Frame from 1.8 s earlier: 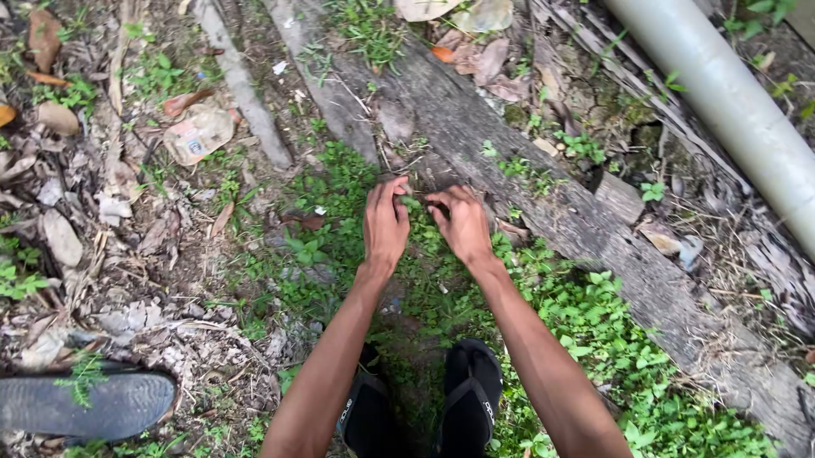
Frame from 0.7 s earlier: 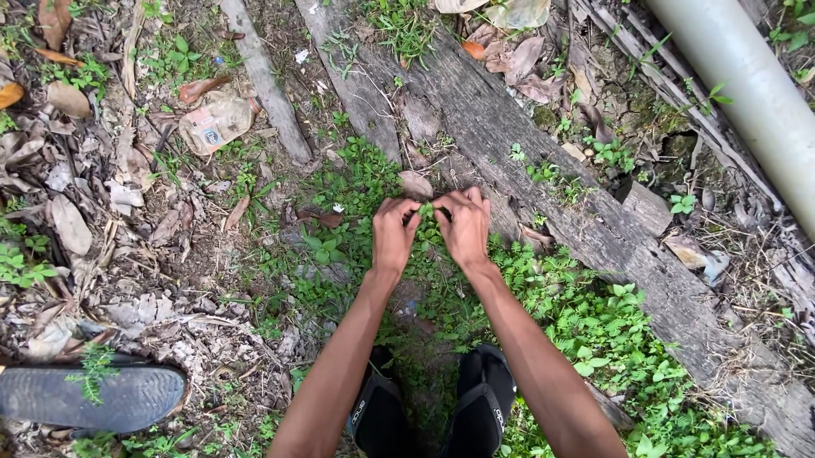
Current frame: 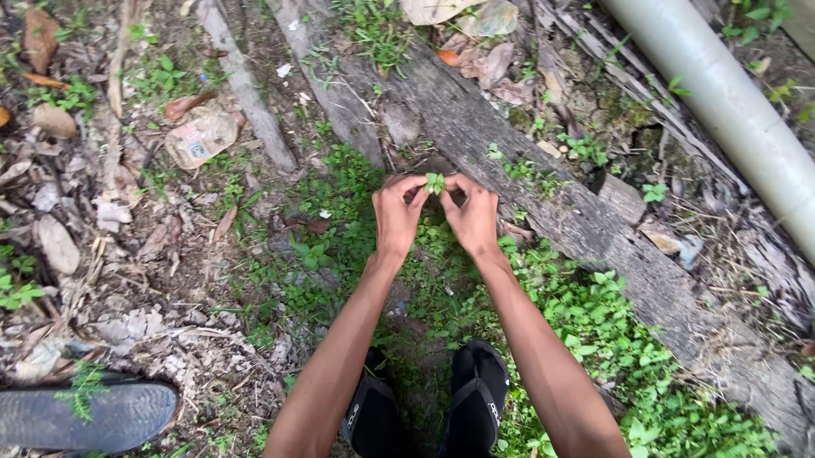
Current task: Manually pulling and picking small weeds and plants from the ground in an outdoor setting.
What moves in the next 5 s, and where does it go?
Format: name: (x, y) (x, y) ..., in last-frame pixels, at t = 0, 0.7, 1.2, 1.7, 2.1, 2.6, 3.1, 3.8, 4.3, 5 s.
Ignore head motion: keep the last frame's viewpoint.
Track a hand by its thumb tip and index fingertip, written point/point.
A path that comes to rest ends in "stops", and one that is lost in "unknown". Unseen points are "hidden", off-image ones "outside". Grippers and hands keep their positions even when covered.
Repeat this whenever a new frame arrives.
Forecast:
bunch of small green weeds: (434, 183) (551, 152) (526, 173) stops
tiny weed sprig: hidden hidden hidden hidden (364, 198) (374, 199) (383, 209) (522, 146) (552, 143) hidden
left hand: (425, 190)/(424, 176) (535, 160)/(539, 153) (518, 167)/(523, 153) (376, 193)/(368, 184) (357, 204)/(354, 194) (367, 209)/(364, 196) (380, 211)/(378, 206) (520, 139)/(520, 135) (539, 145)/(541, 138) (370, 192)/(364, 184)
right hand: (443, 193)/(445, 182) (550, 169)/(557, 162) (553, 167)/(556, 164) (400, 194)/(396, 183) (374, 202)/(370, 189) (385, 203)/(380, 196) (388, 212)/(383, 205) (527, 152)/(530, 145) (562, 152)/(563, 144) (387, 189)/(381, 180)

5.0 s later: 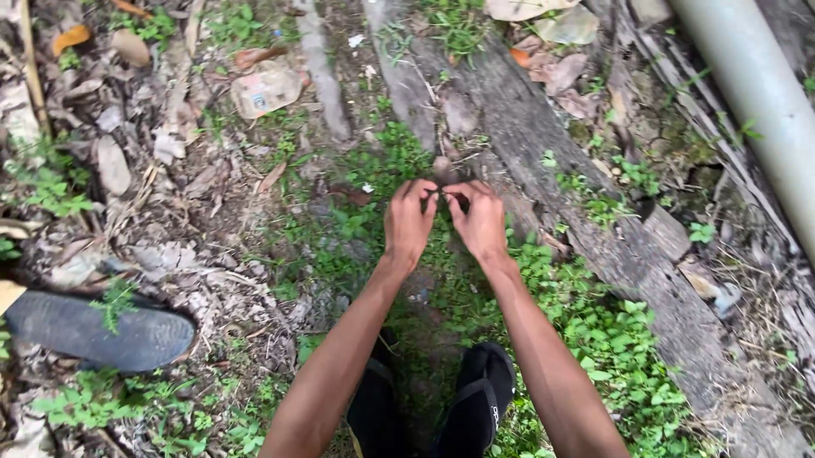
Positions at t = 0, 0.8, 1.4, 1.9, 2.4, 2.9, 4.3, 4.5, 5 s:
small green weed sprig: hidden (397, 178) (421, 169) (575, 168) (597, 187) hidden hidden hidden hidden
small green weed sprig: hidden hidden hidden hidden hidden hidden (389, 177) (389, 174) (483, 154)
left hand: (432, 197)/(429, 188) (388, 186)/(387, 174) (412, 178)/(411, 169) (564, 174)/(565, 165) (583, 192)/(588, 186) (546, 160)/(552, 152) (380, 181)/(380, 173) (379, 180)/(380, 171) (474, 153)/(476, 145)
right hand: (451, 198)/(448, 188) (408, 187)/(403, 174) (432, 177)/(433, 170) (581, 182)/(586, 176) (600, 202)/(605, 196) (565, 167)/(568, 159) (400, 179)/(395, 172) (401, 179)/(396, 174) (491, 159)/(494, 155)

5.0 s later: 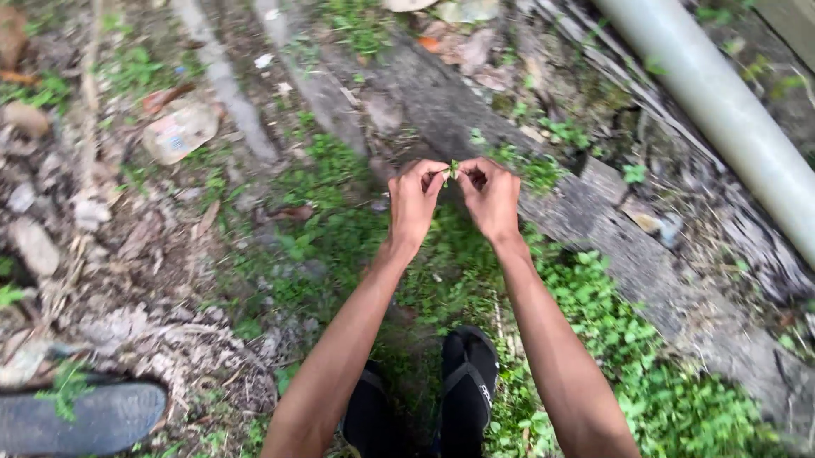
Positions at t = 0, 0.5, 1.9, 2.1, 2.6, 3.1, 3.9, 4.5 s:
small green weed sprig: (452, 170) (548, 216) hidden hidden hidden hidden hidden hidden
small green weed sprig: hidden hidden hidden (319, 179) (317, 178) (322, 178) (458, 163) (521, 187)
left hand: (443, 173)/(442, 164) (536, 216)/(543, 210) (331, 193)/(328, 187) (317, 198)/(306, 185) (312, 190)/(311, 180) (315, 192)/(315, 184) (450, 173)/(451, 164) (506, 194)/(507, 181)
right hand: (461, 173)/(463, 168) (554, 224)/(554, 218) (354, 196)/(349, 184) (337, 198)/(333, 172) (331, 184)/(326, 172) (336, 184)/(332, 181) (466, 174)/(468, 169) (529, 202)/(537, 188)

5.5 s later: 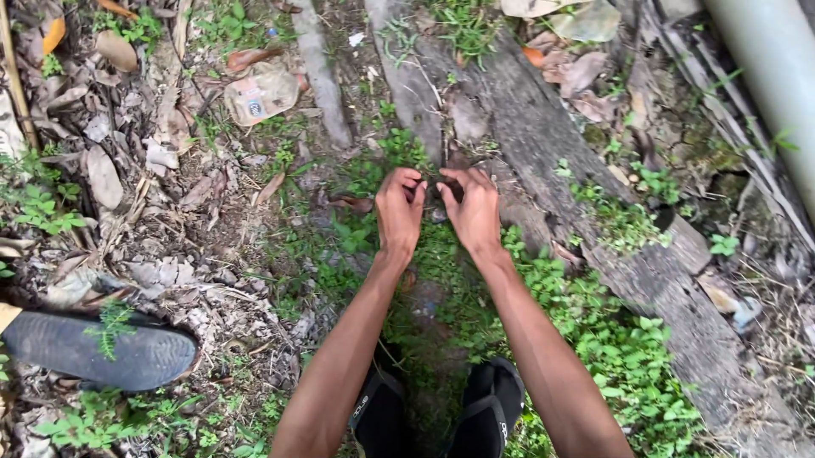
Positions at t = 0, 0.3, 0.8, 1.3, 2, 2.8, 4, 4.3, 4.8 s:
bunch of small green weeds: (627, 225) (627, 225) (627, 225) (627, 225) (627, 225) (627, 225) (634, 207) (639, 193) (587, 199)
small green weed sprig: hidden (419, 158) (417, 159) (432, 156) (639, 219) hidden hidden hidden hidden
left hand: (421, 185)/(416, 175) (413, 176)/(410, 153) (408, 167)/(408, 156) (427, 161)/(424, 156) (636, 215)/(628, 212) (597, 182)/(594, 147) (614, 211)/(622, 195) (619, 196)/(626, 175) (568, 200)/(573, 175)
right hand: (442, 188)/(445, 170) (427, 172)/(430, 148) (424, 168)/(423, 157) (440, 165)/(441, 153) (639, 228)/(649, 224) (664, 263)/(688, 229) (639, 225)/(647, 204) (635, 212)/(651, 186) (589, 220)/(601, 188)

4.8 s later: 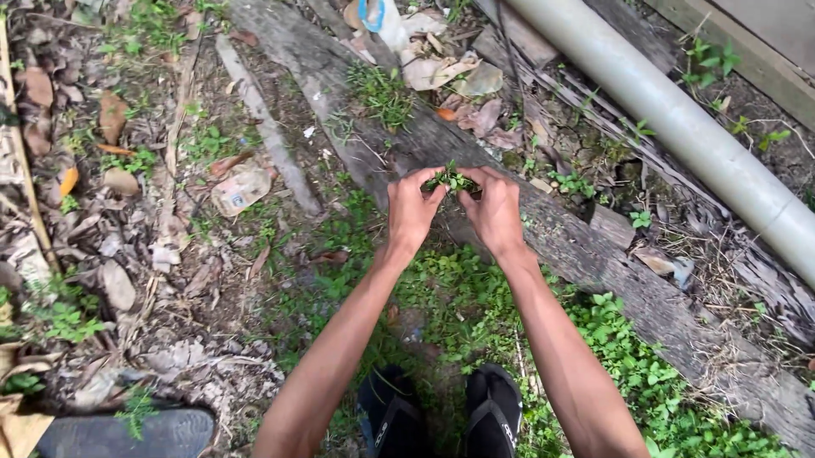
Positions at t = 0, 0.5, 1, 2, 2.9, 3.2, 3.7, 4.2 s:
bunch of small green weeds: (451, 181) (443, 234) (347, 291) outside (238, 64) (362, 98) (410, 145) (399, 155)
left hand: (444, 185)/(441, 165) (431, 237)/(428, 207) (345, 288)/(339, 247) outside (228, 79)/(253, 54) (346, 107)/(360, 92) (399, 148)/(406, 137) (386, 161)/(392, 124)
right hand: (462, 195)/(460, 169) (461, 251)/(452, 212) (386, 316)/(369, 256) outside (238, 97)/(256, 40) (359, 125)/(374, 93) (412, 166)/(419, 148) (403, 170)/(427, 149)

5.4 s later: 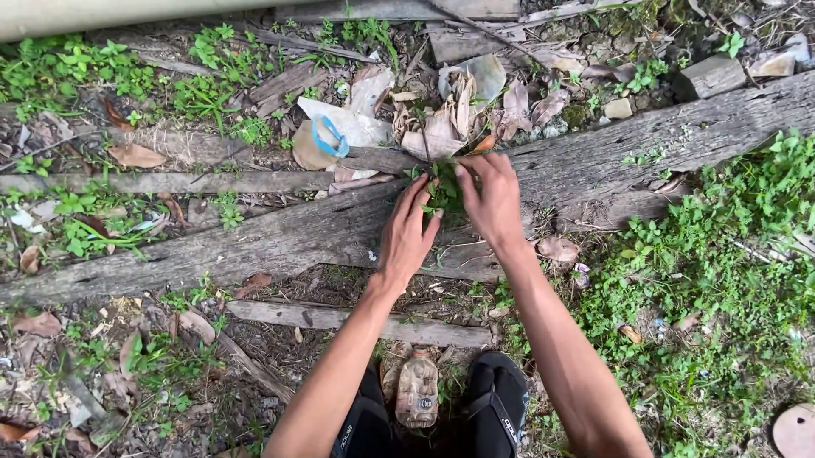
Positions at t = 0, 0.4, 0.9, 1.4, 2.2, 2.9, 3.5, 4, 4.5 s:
bunch of small green weeds: (443, 188) (439, 192) (453, 195) (455, 197) (459, 201) (471, 211) stops
left hand: (438, 216)/(430, 182) (436, 215)/(432, 184) (434, 211)/(434, 181) (438, 217)/(439, 175) (433, 205)/(432, 169) (423, 208)/(418, 171) (475, 140)/(476, 112) (494, 124)/(497, 113) (464, 174)/(462, 170)
right hand: (462, 170)/(461, 161) (437, 161)/(443, 154) (472, 186)/(483, 171) (471, 167)/(473, 148) (506, 180)/(494, 158) (499, 202)/(499, 177) (494, 134)/(498, 108) (504, 128)/(505, 124) (487, 185)/(488, 174)

